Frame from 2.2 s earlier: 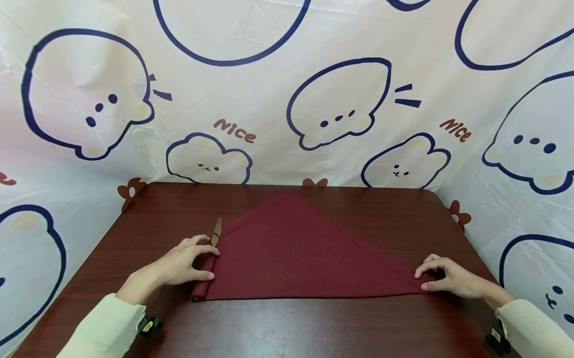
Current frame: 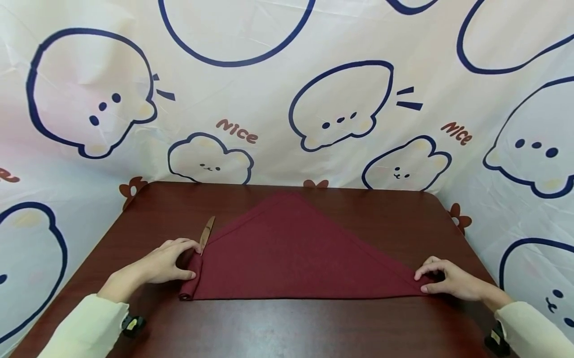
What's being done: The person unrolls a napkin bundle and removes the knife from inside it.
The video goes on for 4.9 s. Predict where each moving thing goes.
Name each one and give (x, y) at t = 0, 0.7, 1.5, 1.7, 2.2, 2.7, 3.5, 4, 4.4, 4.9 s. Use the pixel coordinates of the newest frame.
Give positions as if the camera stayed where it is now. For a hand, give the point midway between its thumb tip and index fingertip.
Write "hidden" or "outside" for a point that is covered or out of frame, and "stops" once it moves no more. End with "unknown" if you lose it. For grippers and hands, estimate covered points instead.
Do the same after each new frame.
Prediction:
bronze table knife: (204, 243) (205, 241) (205, 242) (204, 242) (204, 241) (204, 241) (201, 241) (195, 241) (193, 242) (188, 245)
left hand: (194, 266) (193, 267) (194, 267) (194, 267) (200, 269) (199, 273) (194, 272) (187, 271) (183, 272) (176, 270)

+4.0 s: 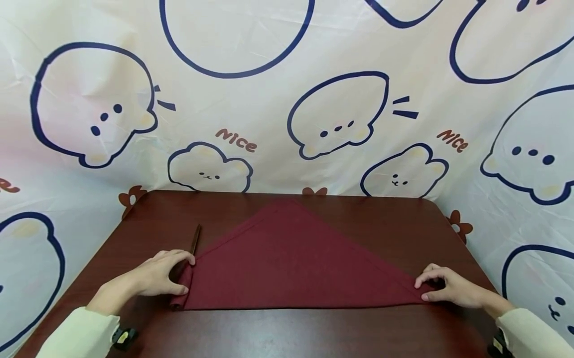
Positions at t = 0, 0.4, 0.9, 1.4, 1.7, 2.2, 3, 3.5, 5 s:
left hand: (186, 280) (182, 280) (175, 279) (174, 280) (173, 280) (174, 279) (176, 276) (182, 281) (180, 282)

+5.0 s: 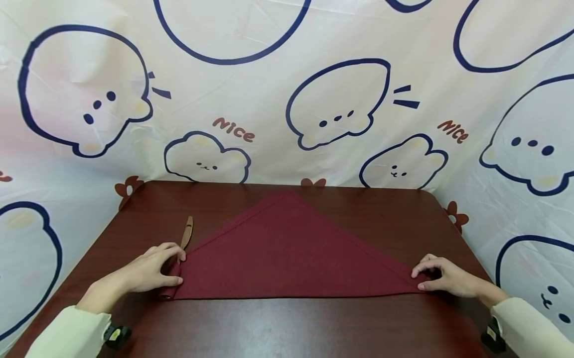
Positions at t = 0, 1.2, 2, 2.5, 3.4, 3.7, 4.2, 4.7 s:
bronze table knife: (184, 245) (179, 245) (172, 247) (172, 247) (172, 248) stops
left hand: (179, 273) (171, 271) (165, 270) (164, 269) (170, 275) (167, 277) stops

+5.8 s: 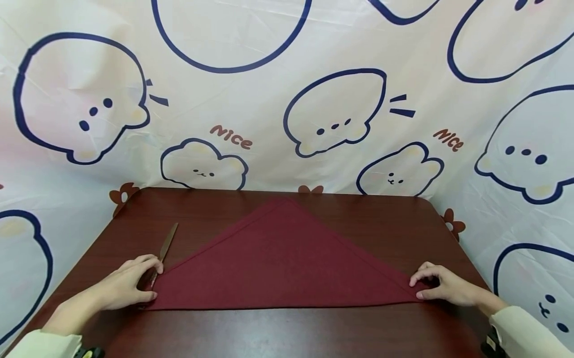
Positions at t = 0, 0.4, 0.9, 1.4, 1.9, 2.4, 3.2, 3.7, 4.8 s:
bronze table knife: (161, 259) (160, 259) (159, 259) (157, 259) (148, 263) stops
left hand: (154, 286) (153, 286) (154, 283) (151, 282) (143, 283) (131, 283) (147, 269) (144, 269) (143, 266)

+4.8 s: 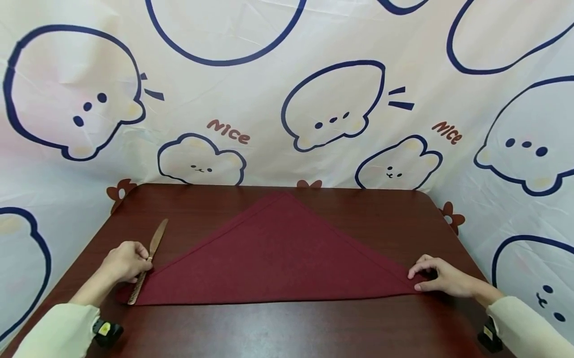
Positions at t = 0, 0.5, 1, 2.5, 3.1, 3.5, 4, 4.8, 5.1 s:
bronze table knife: (149, 261) (150, 259) (149, 260) (166, 241) (180, 234) (196, 227) (218, 223) (245, 219) (253, 217)
left hand: (142, 262) (143, 262) (143, 261) (163, 241) (178, 234) (193, 228) (214, 224) (242, 220) (250, 218)

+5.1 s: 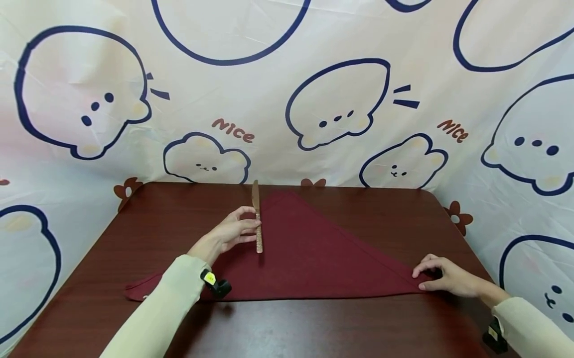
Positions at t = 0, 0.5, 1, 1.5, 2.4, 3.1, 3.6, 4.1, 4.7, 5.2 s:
bronze table knife: (257, 216) (279, 214) (297, 212) (317, 212) (346, 213) (355, 215) (358, 215) (360, 218) (361, 220) (362, 222)
left hand: (254, 217) (274, 215) (292, 212) (311, 211) (340, 214) (350, 217) (354, 217) (356, 222) stops

